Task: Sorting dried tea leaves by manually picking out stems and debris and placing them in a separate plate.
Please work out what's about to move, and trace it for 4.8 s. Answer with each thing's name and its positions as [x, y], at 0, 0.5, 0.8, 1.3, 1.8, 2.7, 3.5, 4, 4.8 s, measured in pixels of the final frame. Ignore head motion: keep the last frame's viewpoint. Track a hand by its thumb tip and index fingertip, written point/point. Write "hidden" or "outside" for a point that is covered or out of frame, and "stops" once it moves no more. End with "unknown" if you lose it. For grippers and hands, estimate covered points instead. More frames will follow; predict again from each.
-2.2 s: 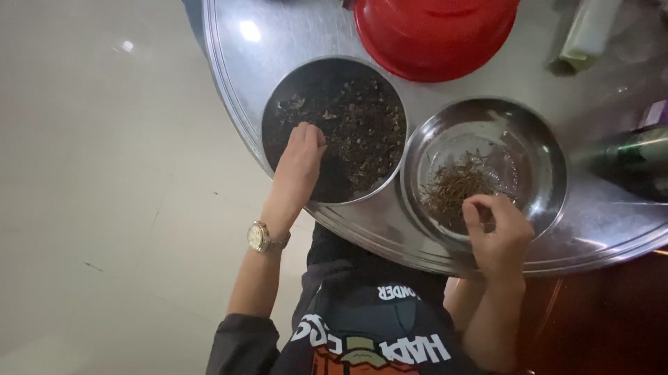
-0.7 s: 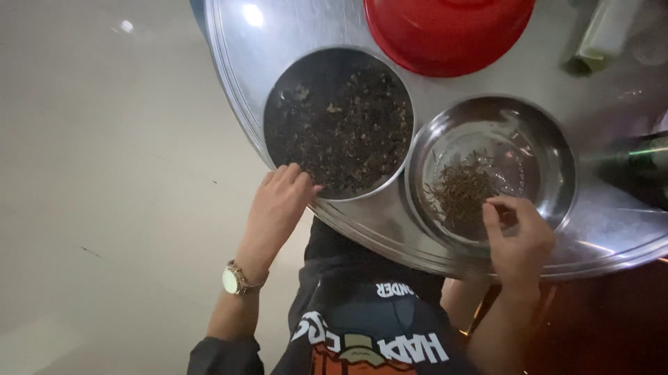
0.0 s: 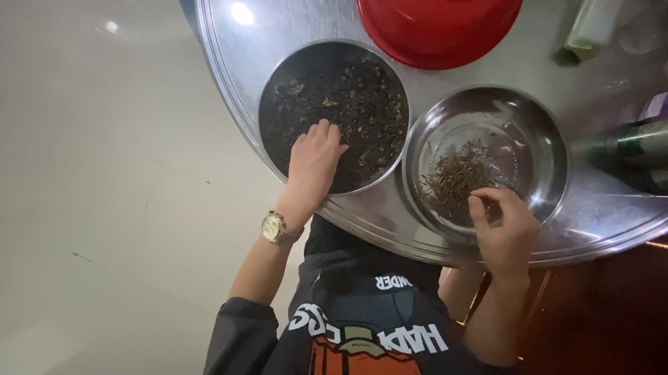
small dried tea stem: hidden hidden hidden [421, 196] [457, 190] hidden hidden hidden hidden
small dried tea stem: hidden hidden hidden hidden hidden hidden [332, 140] [433, 186] hidden
left hand: [345, 149]/[332, 141] [334, 147]/[332, 145] [343, 153]/[344, 150] [406, 209]/[422, 200] [364, 160]/[372, 151] [337, 134]/[340, 127] [329, 138]/[328, 138] [428, 190]/[430, 187] [352, 128]/[348, 117]
right hand: [472, 194]/[476, 194] [466, 193]/[470, 192] [449, 194]/[453, 192] [419, 198]/[417, 193] [459, 192]/[461, 191] [460, 191]/[463, 186] [445, 189]/[448, 184] [432, 187]/[434, 187] [468, 186]/[475, 185]

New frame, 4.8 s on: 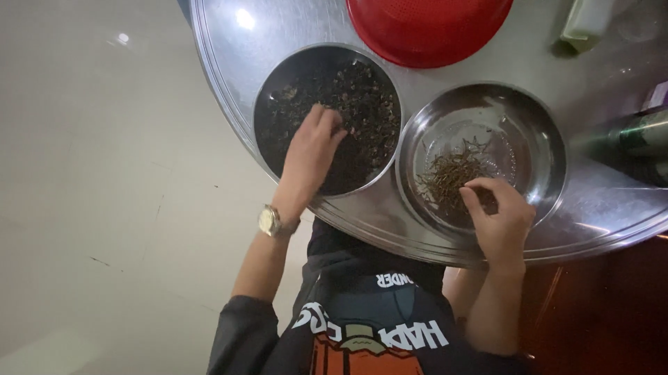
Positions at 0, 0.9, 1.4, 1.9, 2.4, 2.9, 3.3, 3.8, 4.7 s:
small dried tea stem: hidden hidden hidden hidden [323, 121] [332, 128] [390, 159] [419, 169] [466, 185]
left hand: [343, 131]/[339, 121] [334, 127]/[335, 116] [329, 117]/[330, 109] [335, 112]/[330, 110] [317, 123]/[318, 116] [327, 131]/[333, 121] [384, 159]/[393, 141] [456, 196]/[472, 183] [449, 196]/[462, 185]
right hand: [462, 186]/[469, 184] [459, 189]/[462, 189] [457, 190]/[461, 187] [456, 192]/[461, 190] [455, 189]/[459, 190] [453, 190]/[458, 192] [453, 192]/[456, 190] [459, 197]/[473, 181] [470, 191]/[460, 184]

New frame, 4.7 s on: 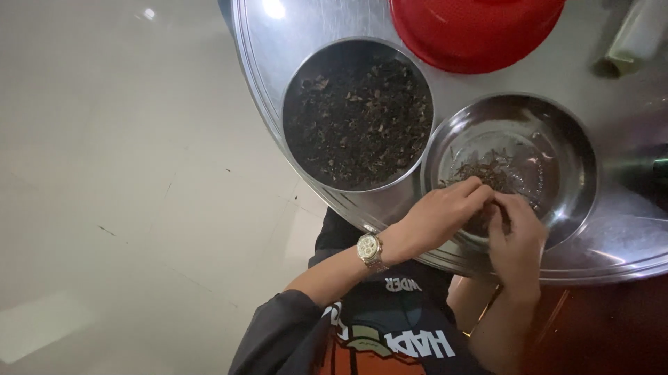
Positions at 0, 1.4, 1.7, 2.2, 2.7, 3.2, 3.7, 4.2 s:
left hand: [472, 208]/[488, 198] [352, 138]/[356, 120] [349, 114]/[359, 101] [373, 153]/[379, 104] [357, 144]/[372, 109] [346, 130]/[363, 110] [333, 114]/[341, 92] [346, 134]/[354, 110]
right hand: [495, 204]/[486, 196] [480, 208]/[483, 198] [481, 208]/[483, 198] [476, 207]/[479, 196] stops

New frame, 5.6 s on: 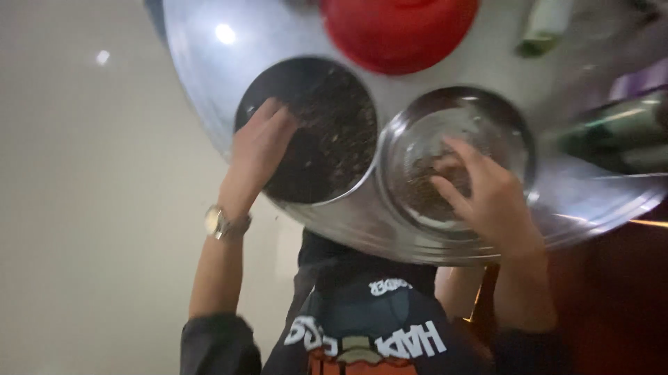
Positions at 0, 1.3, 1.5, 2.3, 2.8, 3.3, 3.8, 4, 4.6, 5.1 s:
small dried tea stem: hidden hidden hidden hidden [406, 194] [421, 195] [426, 196] hidden hidden hidden
left hand: [296, 125]/[292, 126] [271, 120]/[272, 122] [273, 116]/[272, 122] [290, 143]/[291, 137] [400, 207]/[396, 199] [399, 204]/[395, 198] [310, 151]/[305, 138] [306, 143]/[299, 126] [305, 127]/[303, 129] [306, 139]/[305, 134]
right hand: [431, 177]/[443, 138] [424, 210]/[423, 191] [426, 211]/[425, 192] [407, 206]/[408, 191] [402, 203]/[405, 201] [423, 195]/[426, 198] [426, 193]/[437, 199] [426, 194]/[433, 198] [422, 196]/[428, 199] [419, 198]/[423, 199]

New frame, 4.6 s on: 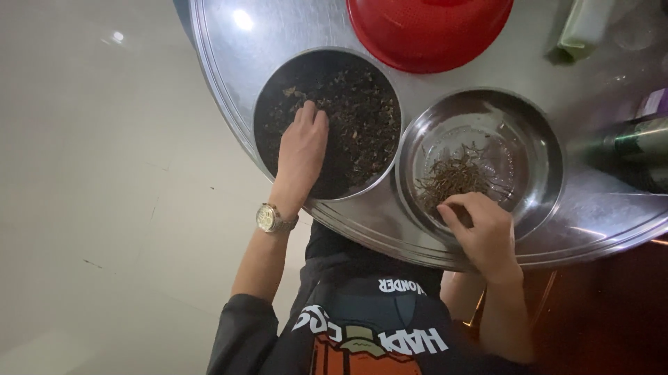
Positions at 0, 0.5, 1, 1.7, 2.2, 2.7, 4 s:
small dried tea stem: hidden hidden hidden hidden [328, 139] [337, 147] [403, 191]
left hand: [322, 127]/[320, 128] [323, 139]/[323, 133] [420, 205]/[431, 195] [341, 148]/[334, 141] [324, 142]/[325, 139] [328, 149]/[331, 147] [394, 197]/[400, 190]
right hand: [437, 203]/[443, 206] [434, 204]/[437, 206] [423, 205]/[423, 200] [445, 204]/[448, 200] [442, 203]/[444, 200] [434, 203]/[436, 201] [411, 193]/[408, 190]

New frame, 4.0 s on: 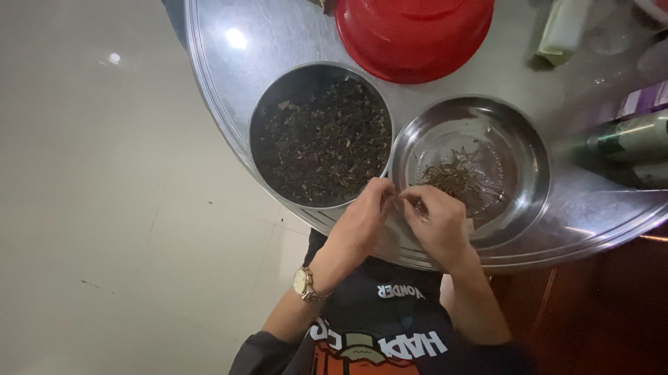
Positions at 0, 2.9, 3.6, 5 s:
left hand: [389, 201]/[394, 194] [302, 181]/[297, 181] [368, 218]/[371, 214] [316, 180]/[298, 136]
right hand: [405, 197]/[402, 194] outside/[437, 369] [368, 222]/[374, 209] [439, 203]/[442, 199]

